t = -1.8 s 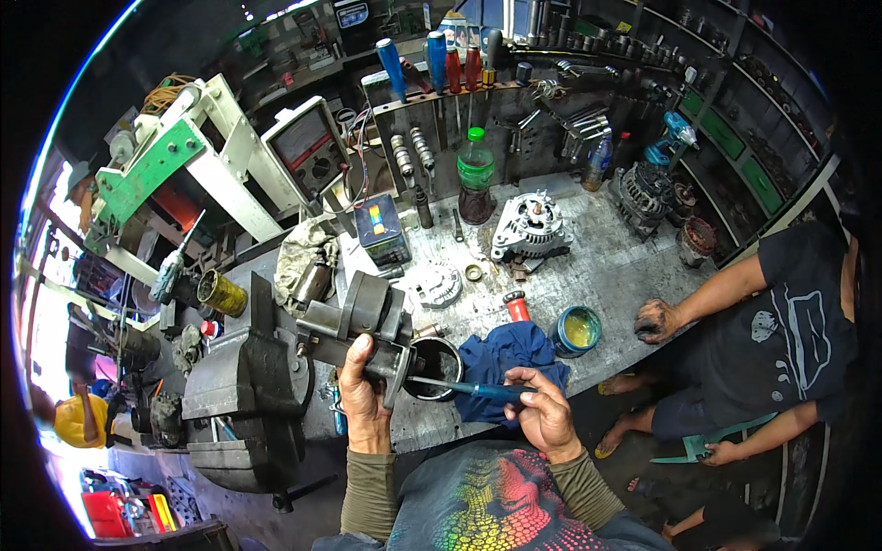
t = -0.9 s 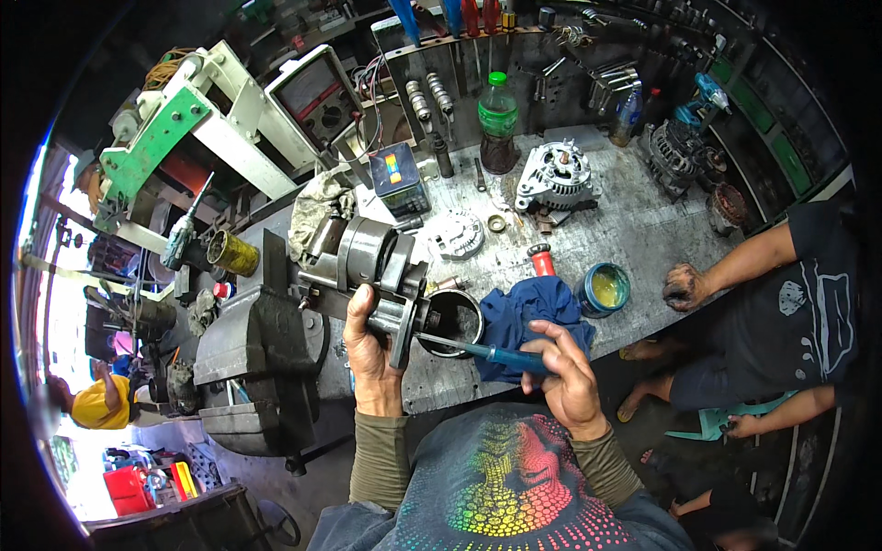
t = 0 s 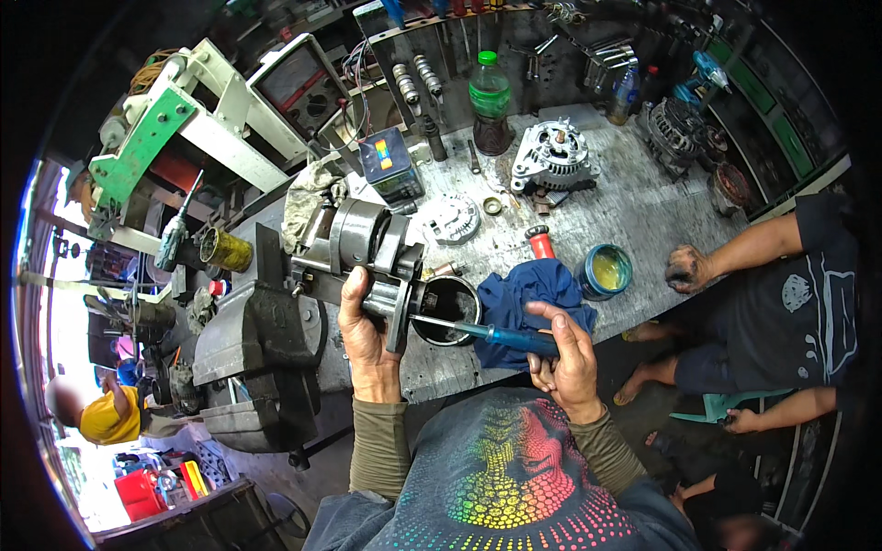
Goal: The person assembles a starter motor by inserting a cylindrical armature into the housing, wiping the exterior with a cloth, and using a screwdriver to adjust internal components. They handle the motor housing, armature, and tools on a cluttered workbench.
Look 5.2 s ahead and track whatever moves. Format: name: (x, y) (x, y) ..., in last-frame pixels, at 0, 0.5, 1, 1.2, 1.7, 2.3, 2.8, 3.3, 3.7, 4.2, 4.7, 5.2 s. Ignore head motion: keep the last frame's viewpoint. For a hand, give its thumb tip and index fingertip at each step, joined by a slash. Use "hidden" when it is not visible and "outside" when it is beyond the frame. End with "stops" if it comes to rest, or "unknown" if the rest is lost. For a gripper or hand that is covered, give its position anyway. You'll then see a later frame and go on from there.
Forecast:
left hand: (350, 274)/(372, 255) (347, 277)/(368, 258) (353, 276)/(373, 260) (356, 275)/(373, 262) (355, 276)/(376, 255) (354, 275)/(377, 257) (359, 275)/(378, 258) stops

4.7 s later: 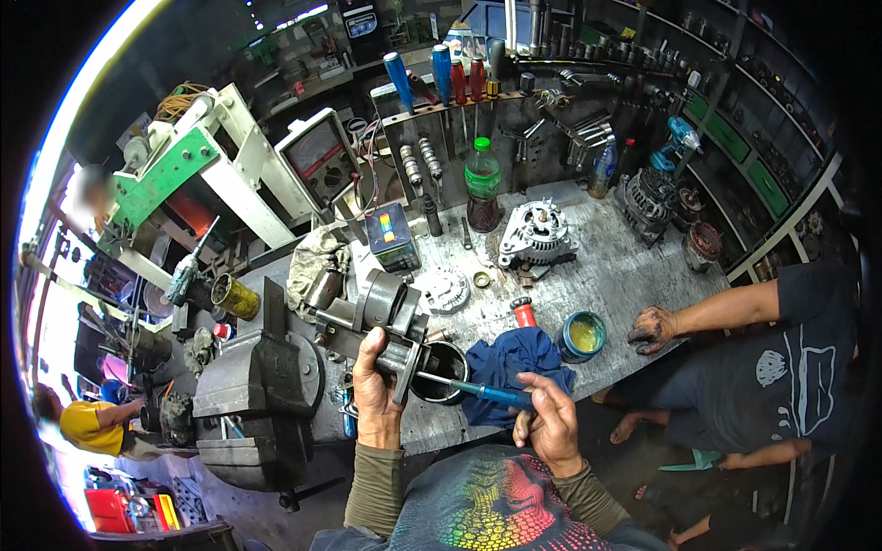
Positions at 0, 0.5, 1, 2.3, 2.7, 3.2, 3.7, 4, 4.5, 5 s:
grey metal starter motor housing: (378, 326) (377, 323) (375, 320) (401, 327) (396, 338) (451, 356) stops
blue-handled screwdriver: (478, 390) (479, 393) (479, 393) (505, 391) (554, 366) (518, 331) (491, 319) stops
blue cloth: (514, 366) (514, 366) (514, 366) (514, 366) (514, 366) (514, 366) (514, 366) (514, 366) (545, 364) (549, 347)
left hand: (373, 330)/(390, 323) (367, 331)/(385, 323) (384, 338)/(390, 333) (421, 328)/(434, 329) (428, 368)/(414, 342) (470, 387)/(440, 338) (458, 389)/(433, 343) (456, 410)/(420, 338) (500, 476)/(520, 442) (579, 374)/(564, 342)
right hand: (539, 389)/(517, 377) (542, 380)/(517, 377) (537, 393)/(519, 376) (512, 403)/(514, 400) (559, 379)/(559, 387) (523, 350)/(527, 329) (502, 343)/(504, 322) (517, 375)/(518, 364) (603, 343)/(586, 324) (574, 363)/(565, 338)

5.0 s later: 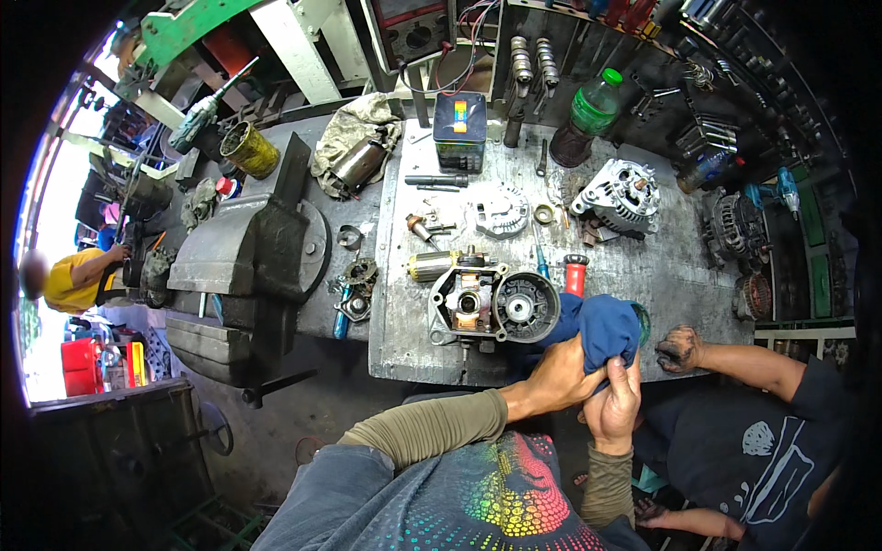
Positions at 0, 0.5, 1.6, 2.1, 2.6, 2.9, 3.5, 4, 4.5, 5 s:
grey metal starter motor housing: (495, 304) (495, 304) (510, 304) (499, 306) (499, 306) (499, 306) (487, 301) (472, 283) stops
blue cloth: (598, 331) (599, 341) (475, 323) (491, 354) stops
curled piece of grey sandpaper: (350, 237) (350, 237) (350, 237) (320, 220) (426, 279) (481, 298) (549, 360) (496, 413) (468, 378) (472, 381)
left hand: (610, 370)/(609, 328) (476, 449)/(493, 412) (486, 327)/(480, 256) (366, 242)/(355, 238) (424, 311)/(410, 293) (478, 323)/(461, 303) (450, 349)/(512, 270) (459, 361)/(417, 269) (456, 412)/(461, 363) (458, 407)/(478, 358)
right hand: (614, 358)/(613, 325) (626, 412)/(635, 351) (508, 367)/(529, 335) (567, 334)/(574, 328) (482, 320)/(498, 255) (483, 330)/(479, 277) (580, 405)/(593, 391) (492, 460)/(505, 447) (486, 403)/(501, 379) (481, 399)/(492, 380)

